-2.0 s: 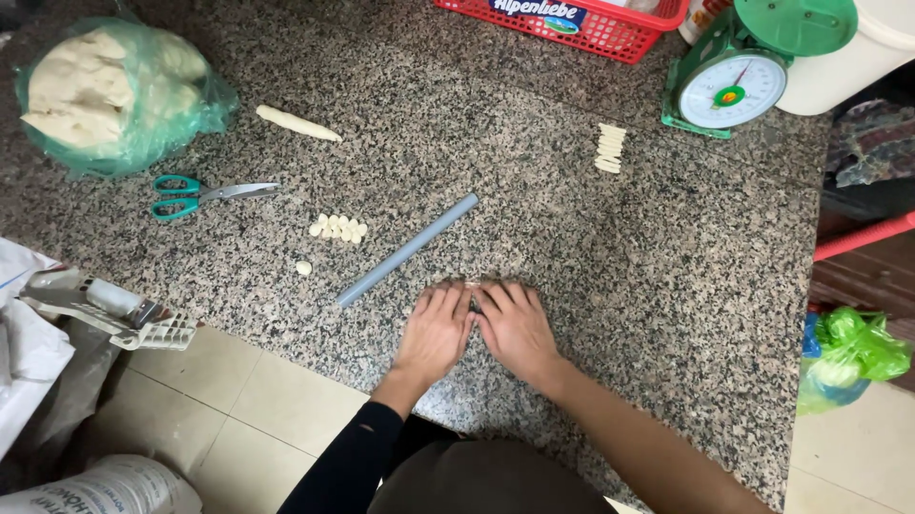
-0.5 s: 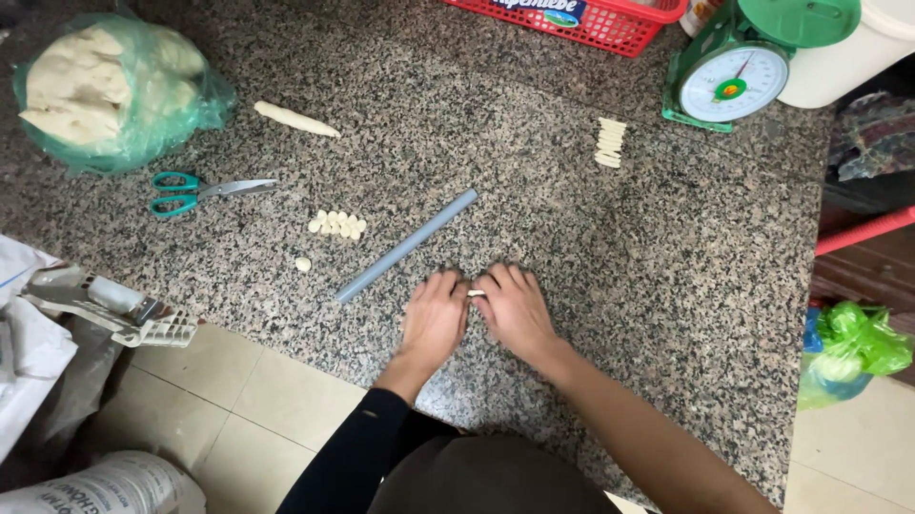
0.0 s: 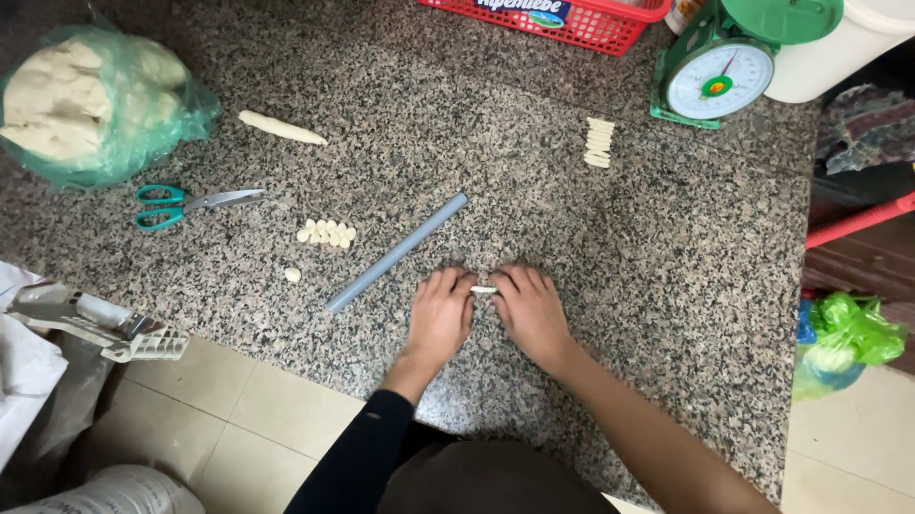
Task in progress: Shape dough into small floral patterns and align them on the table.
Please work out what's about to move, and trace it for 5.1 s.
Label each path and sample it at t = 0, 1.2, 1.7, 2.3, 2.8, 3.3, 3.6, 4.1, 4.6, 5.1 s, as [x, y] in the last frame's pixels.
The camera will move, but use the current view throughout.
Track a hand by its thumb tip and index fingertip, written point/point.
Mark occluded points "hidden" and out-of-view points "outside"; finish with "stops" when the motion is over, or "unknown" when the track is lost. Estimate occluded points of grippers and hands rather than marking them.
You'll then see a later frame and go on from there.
small dough piece: [483, 290] [485, 288] [486, 277] [490, 288] [491, 283] [493, 281] [491, 287] [501, 285] [567, 195] [589, 108]
left hand: [468, 297]/[471, 281] [477, 320]/[474, 284] [487, 308]/[481, 270] [482, 320]/[479, 282] [489, 305]/[484, 270] [486, 308]/[482, 274] [473, 292]/[471, 270] [489, 283]/[488, 276] [557, 184]/[557, 177] [579, 90]/[580, 83]
right hand: [493, 301]/[492, 285] [498, 326]/[493, 288] [492, 305]/[494, 267] [503, 325]/[500, 285] [501, 310]/[501, 271] [502, 310]/[505, 270] [512, 293]/[513, 270] [520, 285]/[522, 279] [593, 193]/[596, 187] [614, 101]/[618, 93]

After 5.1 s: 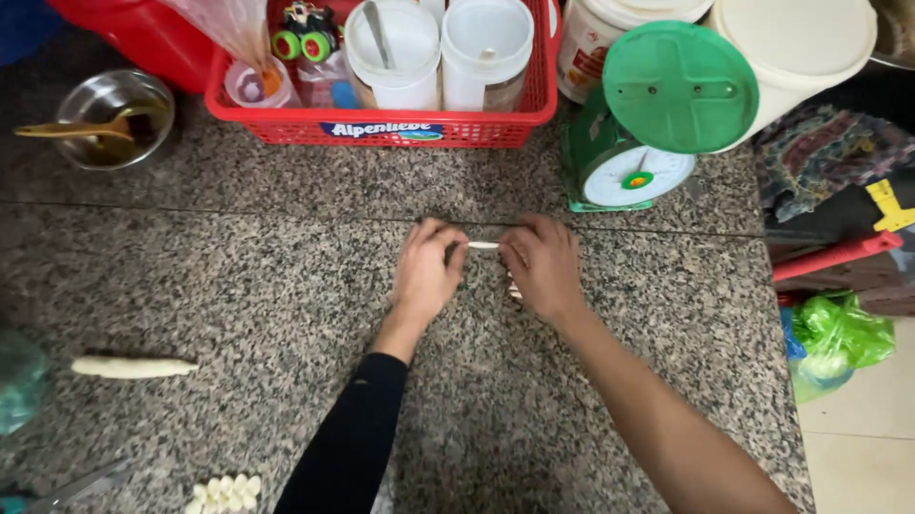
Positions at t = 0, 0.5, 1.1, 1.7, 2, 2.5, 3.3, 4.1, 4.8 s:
small dough piece: [483, 246] [487, 227] [482, 234] stops
small dough piece: outside outside outside outside outside outside outside [440, 511] outside
left hand: [462, 249]/[461, 240] [469, 227]/[471, 219] [396, 312]/[406, 290] outside outside outside outside outside/[436, 491] outside/[419, 488]
right hand: [505, 252]/[508, 242] [504, 228]/[507, 220] [496, 288]/[495, 273] outside/[228, 494] outside outside outside [479, 485]/[476, 459] outside/[438, 508]

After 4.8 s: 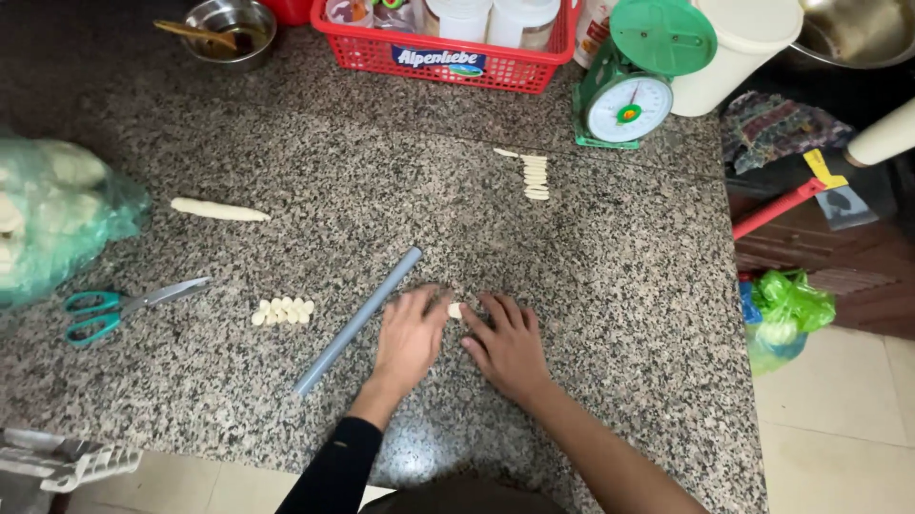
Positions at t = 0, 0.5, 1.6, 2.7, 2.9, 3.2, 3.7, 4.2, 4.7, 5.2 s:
gray-blue rolling pin: [359, 320] [359, 320] [445, 307] [436, 285] [436, 298] [445, 298] [438, 319] [367, 298] stops
left hand: [443, 318]/[447, 299] [445, 333]/[438, 303] [439, 296]/[426, 263] [431, 297]/[433, 273] [435, 299]/[430, 273] [430, 277]/[421, 250] [433, 325]/[429, 292] [358, 328]/[355, 289] [454, 349]/[452, 317] [453, 329]/[448, 300]
right hand: [464, 342]/[464, 306] [461, 342]/[460, 308] [475, 289]/[478, 262] [478, 292]/[475, 273] [473, 298]/[471, 277] [475, 273]/[477, 246] [478, 313]/[478, 276] [472, 321]/[465, 301] [478, 339]/[471, 307] [465, 332]/[459, 304]

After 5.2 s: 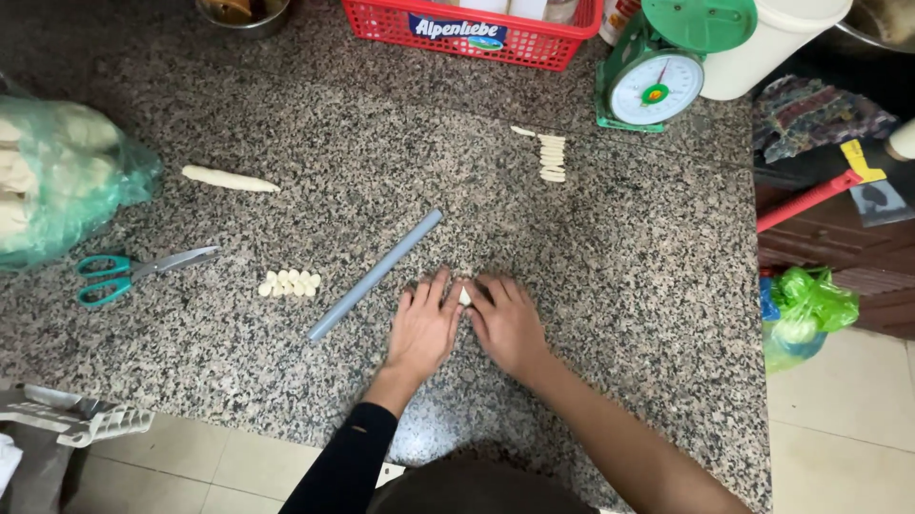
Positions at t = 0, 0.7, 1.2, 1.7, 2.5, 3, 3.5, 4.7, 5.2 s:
left hand: [459, 309]/[456, 279] [457, 316]/[452, 284] [458, 320]/[453, 287] [457, 318]/[451, 290] [458, 331]/[452, 301] [459, 334]/[452, 307] [456, 306]/[456, 296] [469, 306]/[461, 270] [480, 320]/[469, 279]
right hand: [471, 312]/[466, 283] [472, 318]/[465, 288] [473, 320]/[464, 291] [470, 322]/[465, 295] [471, 332]/[465, 304] [470, 333]/[470, 309] [476, 300]/[478, 291] [478, 311]/[480, 270] [479, 326]/[476, 287]

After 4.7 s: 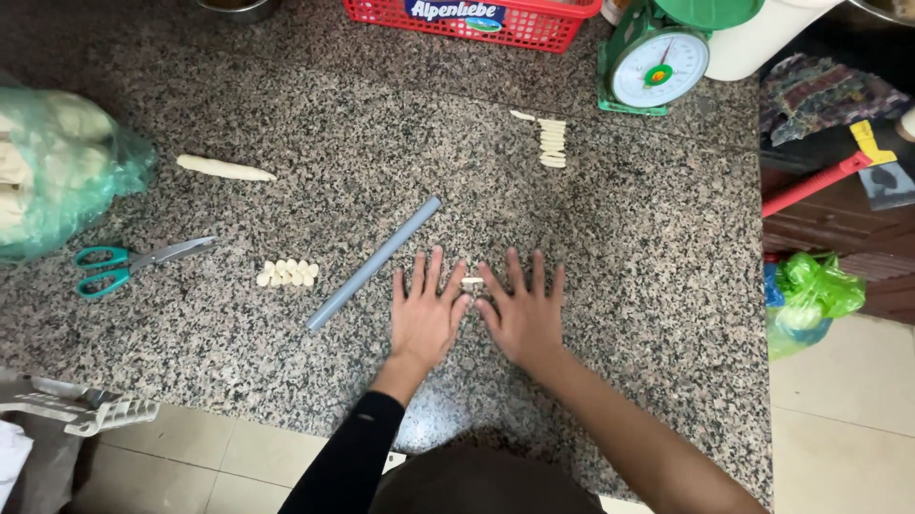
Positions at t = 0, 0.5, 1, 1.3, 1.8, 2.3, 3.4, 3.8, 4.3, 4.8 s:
small dough piece: [472, 280] [468, 284] [477, 285] [478, 284] [478, 286] [487, 272] [527, 112] [530, 114] [520, 115] [520, 115]
left hand: [469, 298]/[461, 261] [481, 312]/[469, 271] [475, 311]/[470, 274] [467, 313]/[466, 276] [461, 291]/[463, 279] [473, 272]/[471, 267] [513, 97]/[513, 93] [514, 102]/[516, 96] [510, 158]/[511, 150] [425, 229]/[423, 213]
right hand: [478, 302]/[480, 261] [479, 318]/[476, 278] [487, 318]/[483, 278] [495, 316]/[492, 276] [496, 293]/[498, 279] [505, 273]/[508, 268] [546, 108]/[550, 99] [549, 109]/[555, 98] [578, 149]/[585, 140] [501, 207]/[491, 202]

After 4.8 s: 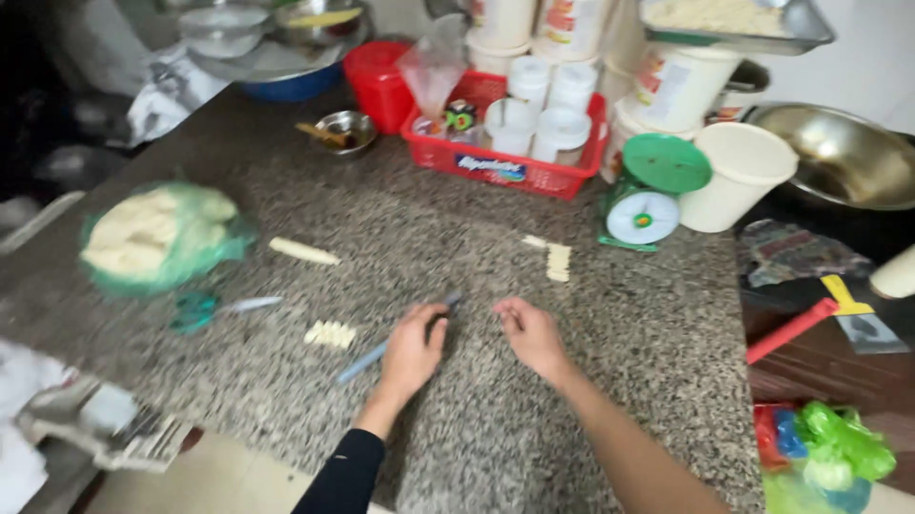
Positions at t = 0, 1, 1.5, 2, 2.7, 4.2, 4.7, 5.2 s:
small dough piece: [310, 338] [295, 342] [274, 341] [350, 356] [440, 363] [466, 392] [473, 384] [469, 378]
left hand: [442, 323]/[443, 312] [292, 351]/[293, 335] [267, 347]/[273, 341] [340, 364]/[350, 348] [433, 363]/[438, 361] [445, 393]/[463, 387] [456, 380]/[464, 378] [460, 378]/[466, 381]
right hand: [505, 318]/[498, 314] [313, 359]/[293, 332] [311, 359]/[307, 326] [356, 354]/[354, 339] [457, 356]/[450, 346] [483, 396]/[472, 390] [484, 388]/[478, 379] [489, 380]/[489, 349]

